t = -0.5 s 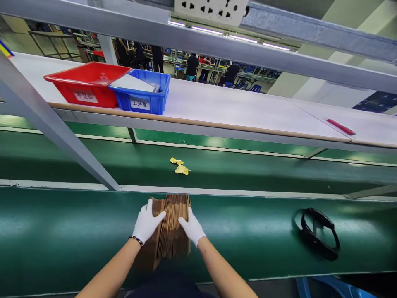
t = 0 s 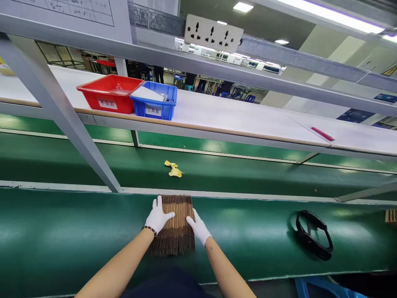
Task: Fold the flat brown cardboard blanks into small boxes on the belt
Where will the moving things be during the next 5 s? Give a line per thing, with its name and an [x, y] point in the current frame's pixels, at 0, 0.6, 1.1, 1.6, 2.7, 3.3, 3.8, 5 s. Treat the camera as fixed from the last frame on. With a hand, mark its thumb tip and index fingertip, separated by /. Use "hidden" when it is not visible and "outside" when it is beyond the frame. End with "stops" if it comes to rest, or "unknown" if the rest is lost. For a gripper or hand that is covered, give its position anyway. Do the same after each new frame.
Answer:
stack of flat brown cardboard blanks: [161, 228] [166, 228] [163, 226] [167, 227] [160, 225] [160, 225] [158, 225] [151, 220]
stack of flat brown cardboard blanks: [182, 225] [195, 225] [195, 223] [191, 224] [187, 223] [188, 223] stops
left hand: [172, 211]/[158, 195] [174, 212]/[161, 197] [168, 222]/[161, 205] [176, 233]/[190, 219] [169, 231]/[182, 217] [169, 230]/[182, 218] [178, 223]/[175, 207] [155, 217]/[151, 205]
right hand: [187, 216]/[191, 208] [205, 213]/[204, 205] [205, 211]/[208, 204] [191, 218]/[201, 205] [183, 221]/[196, 205] [185, 221]/[193, 205] stops

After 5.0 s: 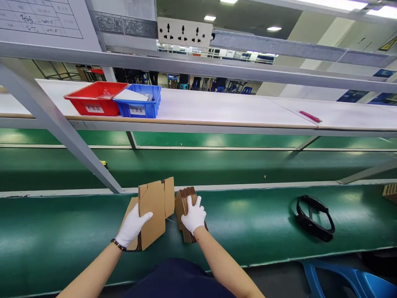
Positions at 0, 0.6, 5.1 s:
stack of flat brown cardboard blanks: [149, 214] [123, 219] [11, 267]
stack of flat brown cardboard blanks: [189, 214] [212, 214] [174, 249]
left hand: [152, 211]/[149, 200] [109, 210]/[112, 205] unknown
right hand: [185, 216]/[190, 197] [221, 208]/[222, 200] outside

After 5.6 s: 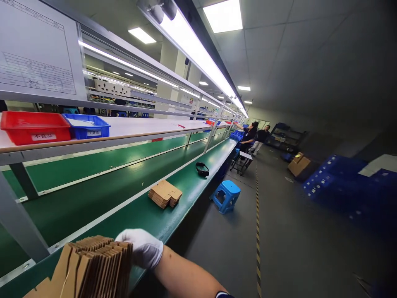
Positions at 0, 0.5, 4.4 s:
stack of flat brown cardboard blanks: [90, 269] [90, 288] outside
right hand: [118, 259]/[118, 248] [116, 210]/[119, 221] outside

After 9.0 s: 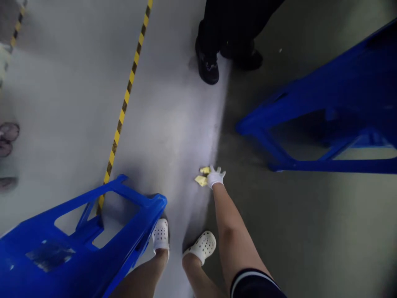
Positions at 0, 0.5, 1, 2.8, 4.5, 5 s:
crumpled yellow scrap: [203, 176] outside hidden hidden hidden hidden

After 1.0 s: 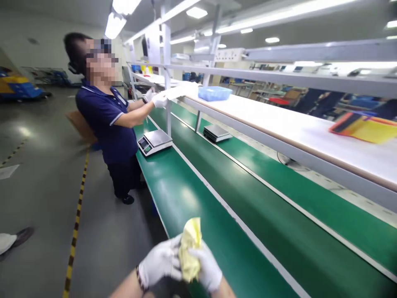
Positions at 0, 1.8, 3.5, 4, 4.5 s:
crumpled yellow scrap: [190, 248] [208, 199] [178, 137] hidden hidden
right hand: [189, 235]/[187, 228] [203, 190]/[206, 189] outside unknown

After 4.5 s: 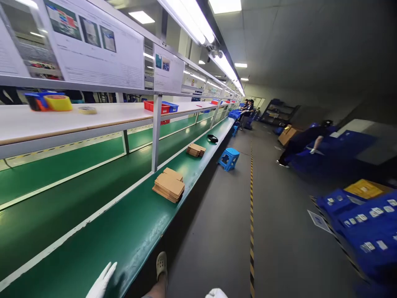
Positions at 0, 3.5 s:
stack of flat brown cardboard blanks: [169, 185] [172, 170]
left hand: [119, 265]/[122, 257] [162, 158]/[162, 157]
right hand: [202, 276]/[204, 275] [160, 159]/[159, 158]

